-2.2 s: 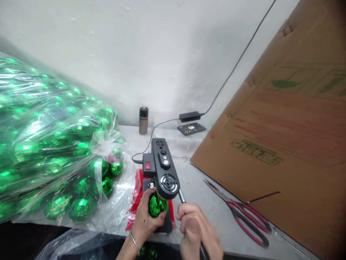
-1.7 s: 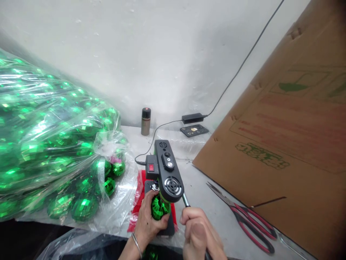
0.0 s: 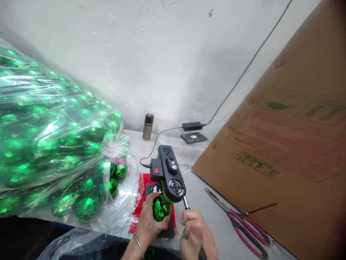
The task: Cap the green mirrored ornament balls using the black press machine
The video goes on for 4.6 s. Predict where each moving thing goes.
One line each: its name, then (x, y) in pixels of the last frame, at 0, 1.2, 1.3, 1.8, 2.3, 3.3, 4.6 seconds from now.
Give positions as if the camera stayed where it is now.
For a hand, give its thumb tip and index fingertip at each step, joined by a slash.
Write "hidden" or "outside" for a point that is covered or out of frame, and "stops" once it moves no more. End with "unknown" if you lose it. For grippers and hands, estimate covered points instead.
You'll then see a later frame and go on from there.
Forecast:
black-handled press lever: (195, 233) (199, 226) (199, 225) (199, 228) (207, 226) (207, 232) (201, 233)
green mirrored ball: (121, 170) (121, 170) (121, 170) (131, 169) (144, 197) (160, 209) (161, 211)
left hand: (164, 216)/(159, 195) (140, 211)/(141, 197) (124, 178)/(124, 171) (133, 167)/(123, 159) (141, 192)/(138, 186) (158, 220)/(152, 198) (165, 218)/(156, 197)
right hand: (196, 222)/(185, 240) (192, 210)/(186, 230) (192, 208)/(186, 227) (191, 213)/(187, 231) (198, 202)/(191, 226) (196, 207)/(190, 229) (196, 216)/(186, 235)

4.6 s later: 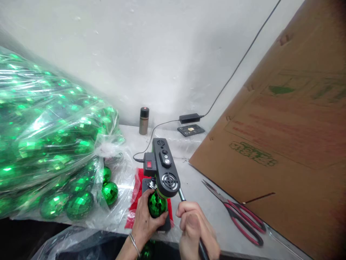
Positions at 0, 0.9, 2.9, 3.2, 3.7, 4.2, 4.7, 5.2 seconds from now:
black-handled press lever: (194, 227) (193, 227) (193, 222) (193, 224) (199, 221) (200, 223) (199, 226) (193, 226)
green mirrored ball: (110, 193) (110, 193) (110, 193) (105, 190) (122, 198) (145, 203) (158, 205) (158, 204)
left hand: (161, 211)/(152, 191) (161, 210)/(153, 191) (139, 229)/(139, 214) (110, 194)/(117, 181) (115, 185)/(126, 187) (150, 206)/(139, 188) (160, 213)/(150, 191) (160, 210)/(150, 190)
right hand: (189, 211)/(179, 230) (190, 213)/(180, 232) (186, 206)/(178, 225) (184, 207)/(181, 228) (188, 196)/(183, 221) (189, 197)/(186, 224) (187, 200)/(185, 225) (186, 209)/(181, 230)

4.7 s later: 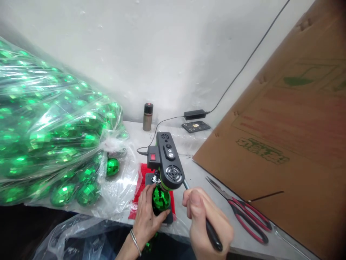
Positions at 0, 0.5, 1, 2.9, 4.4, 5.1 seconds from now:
black-handled press lever: (203, 218) (197, 219) (196, 216) hidden (191, 220) (192, 222)
right hand: (190, 194)/(189, 217) (189, 202)/(184, 222) (192, 206)/(184, 228) unknown

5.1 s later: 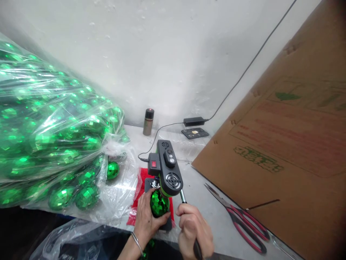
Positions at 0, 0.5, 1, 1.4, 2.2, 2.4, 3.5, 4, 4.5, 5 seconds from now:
black-handled press lever: (191, 227) (201, 221) (196, 215) (198, 219) (202, 217) (203, 219) stops
green mirrored ball: (112, 170) (112, 170) (112, 170) (111, 163) (137, 192) (140, 193) (157, 203) (157, 205) (144, 198) (156, 202)
left hand: (163, 209)/(154, 190) (161, 212)/(150, 191) (138, 225)/(141, 213) (121, 167)/(122, 159) (134, 186)/(136, 182) (136, 185)/(136, 180) (159, 210)/(150, 189) (160, 215)/(151, 191) (139, 196)/(137, 187) (159, 207)/(148, 188)
right hand: (189, 217)/(178, 231) (195, 198)/(189, 223) (188, 201)/(183, 221) (187, 202)/(182, 220) (194, 192)/(188, 218) (193, 191)/(187, 217) (193, 198)/(186, 219) (193, 196)/(185, 218) (194, 196)/(187, 221) (192, 197)/(185, 218)

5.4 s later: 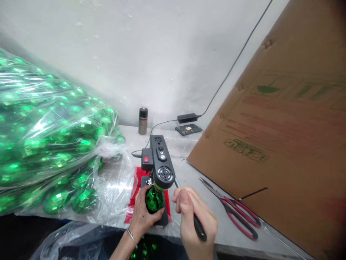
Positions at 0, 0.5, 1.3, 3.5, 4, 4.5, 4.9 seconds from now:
green mirrored ball: hidden (121, 140) (121, 140) (121, 140) (118, 153) (128, 178) (148, 198)
left hand: (160, 207)/(151, 187) (160, 209)/(152, 188) (159, 209)/(152, 188) (125, 189)/(129, 183) (123, 151)/(119, 150) (121, 172)/(129, 172) (150, 201)/(142, 187)
right hand: (183, 193)/(175, 211) (183, 202)/(174, 219) unknown

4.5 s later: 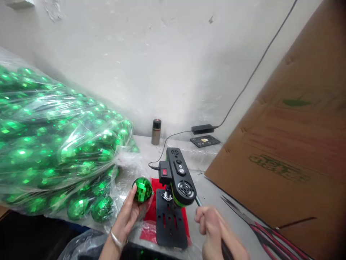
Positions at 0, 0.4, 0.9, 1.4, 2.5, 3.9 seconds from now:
black-handled press lever: (214, 231) (217, 232) (217, 237) (218, 244) (212, 245) (221, 236)
green mirrored ball: (142, 190) (163, 215) (170, 219) stops
left hand: (136, 183)/(143, 184) (166, 218)/(156, 201) (173, 228)/(165, 203) (177, 229)/(166, 202) (177, 229)/(166, 202) (176, 234)/(165, 205)
right hand: (205, 206)/(199, 235) (208, 207)/(201, 231) (207, 209)/(203, 235) (206, 214)/(199, 234) (209, 226)/(199, 248) (209, 207)/(201, 233)

